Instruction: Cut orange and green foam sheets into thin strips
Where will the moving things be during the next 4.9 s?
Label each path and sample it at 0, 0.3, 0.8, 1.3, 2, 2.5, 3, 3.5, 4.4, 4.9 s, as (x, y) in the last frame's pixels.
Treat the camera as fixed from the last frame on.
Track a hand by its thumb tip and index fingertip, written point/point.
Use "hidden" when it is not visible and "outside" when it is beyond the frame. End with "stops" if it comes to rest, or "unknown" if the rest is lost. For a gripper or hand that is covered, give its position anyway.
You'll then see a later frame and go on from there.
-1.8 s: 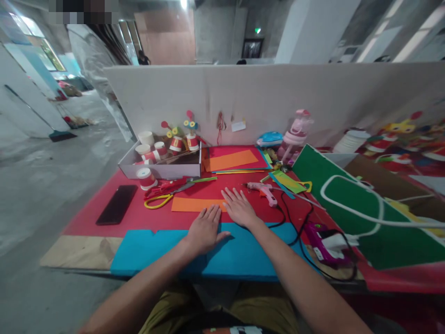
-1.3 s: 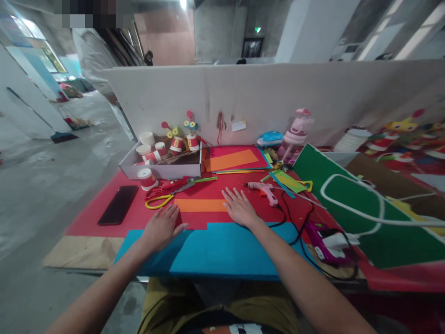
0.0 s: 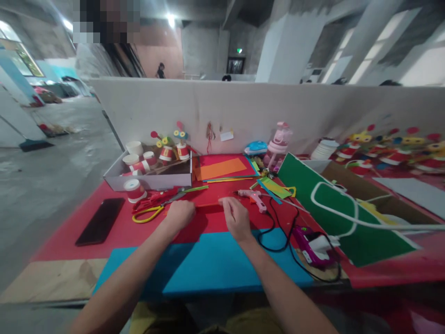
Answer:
folded orange strip: (208, 208) (220, 189) (217, 193) (208, 209) (190, 227) (190, 230) (196, 232) (195, 239) (196, 248) (199, 250)
right hand: (221, 201)/(216, 200) (207, 191)/(200, 189) (222, 183)/(212, 183) (222, 185)/(218, 189) (204, 194)/(201, 201) stops

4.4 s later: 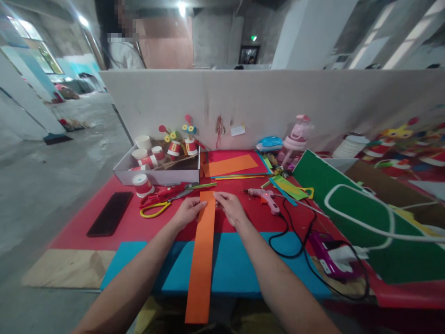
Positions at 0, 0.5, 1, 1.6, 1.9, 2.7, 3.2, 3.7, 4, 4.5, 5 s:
folded orange strip: (203, 248) (205, 251) (207, 253) (212, 239) (203, 230) (218, 183) (193, 189) (194, 191) (199, 188) (211, 183) (220, 175)
right hand: (213, 193)/(212, 196) (212, 194)/(211, 197) (213, 195)/(214, 198) (207, 199)/(209, 205) (210, 195)/(211, 201) (239, 180)/(242, 186) (216, 189)/(219, 193) (207, 196)/(208, 202) (210, 194)/(211, 199) (219, 188)/(221, 193) (229, 184)/(229, 185)

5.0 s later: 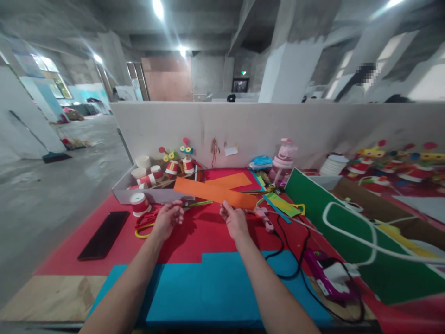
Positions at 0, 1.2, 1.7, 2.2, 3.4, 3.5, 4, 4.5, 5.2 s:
folded orange strip: (216, 193) (181, 205) (204, 208) (212, 226) (219, 233) stops
red utility knife: (161, 211) (161, 211) (161, 211) (161, 211) (161, 208) (162, 208) (143, 222) (153, 233) (154, 240)
left hand: (182, 205)/(182, 204) (192, 210)/(191, 216) (180, 209)/(175, 214) (184, 233)/(176, 236) (172, 209)/(176, 203) (172, 206)/(177, 200) (144, 225)/(151, 215) (145, 237)/(157, 225) (145, 246)/(163, 233)
right hand: (223, 202)/(224, 203) (218, 205)/(221, 212) (237, 212)/(243, 221) (254, 221)/(253, 230) (196, 232)/(195, 218) (195, 232)/(195, 217) (194, 233)/(195, 218) (194, 233)/(195, 217) (197, 235)/(187, 227)

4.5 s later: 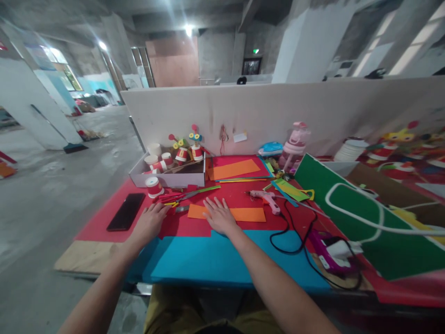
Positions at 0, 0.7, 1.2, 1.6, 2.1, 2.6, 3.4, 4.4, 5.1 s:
red utility knife: (167, 212) (168, 218) (169, 217) (169, 218) (170, 220) (176, 220) (173, 217) (178, 217) (186, 219)
left hand: (160, 215)/(170, 206) (160, 223)/(175, 213) (171, 218)/(179, 212) (166, 219)/(178, 213) (169, 221)/(180, 215) (172, 223)/(184, 216) (170, 219)/(179, 212) (176, 221)/(184, 215) (185, 221)/(192, 216)
right hand: (203, 213)/(204, 200) (206, 215)/(197, 208) stops

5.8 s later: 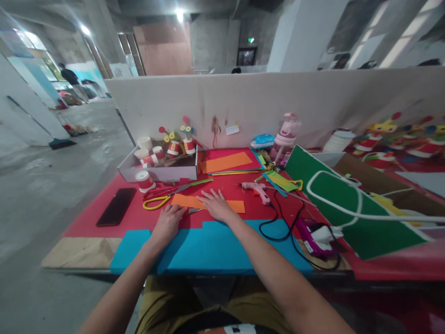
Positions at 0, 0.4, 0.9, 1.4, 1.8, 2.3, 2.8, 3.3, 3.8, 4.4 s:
red utility knife: (181, 212) (181, 212) (182, 213) (189, 212) (193, 213) (187, 211) (195, 211) (200, 211) (206, 213) (210, 213)
left hand: (179, 216)/(187, 210) (181, 213)/(188, 208) (182, 213)/(190, 209) (187, 213)/(194, 209) (192, 214)/(198, 209) (185, 213)/(193, 208) (194, 213)/(201, 207) (199, 213)/(206, 208) (206, 214)/(213, 210) (210, 215)/(217, 210)
right hand: (205, 203)/(198, 197) (217, 206)/(209, 200) (216, 206)/(208, 200) (216, 205)/(208, 200) (216, 205)/(208, 200) (221, 201)/(213, 196) (231, 205)/(223, 199) (231, 206)/(223, 199) (231, 205)/(222, 199) (239, 209)/(239, 208)

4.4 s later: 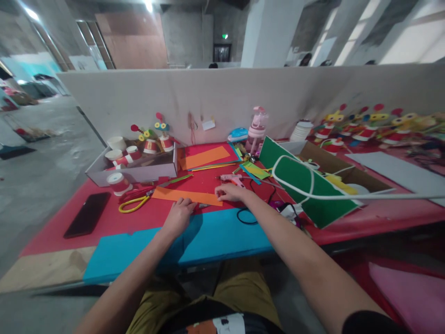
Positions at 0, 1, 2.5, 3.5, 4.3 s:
folded orange strip: (188, 196) (188, 197) (190, 197) (185, 178) (180, 178)
red utility knife: (191, 208) (203, 215) (177, 178) hidden hidden
left hand: (191, 210)/(198, 204) (197, 214)/(205, 209) (167, 199)/(171, 195) (162, 180)/(165, 176) (164, 186)/(167, 187)
right hand: (219, 200)/(219, 199) (219, 200)/(219, 199) (186, 203)/(187, 188) (196, 183)/(196, 170) (190, 194)/(189, 178)

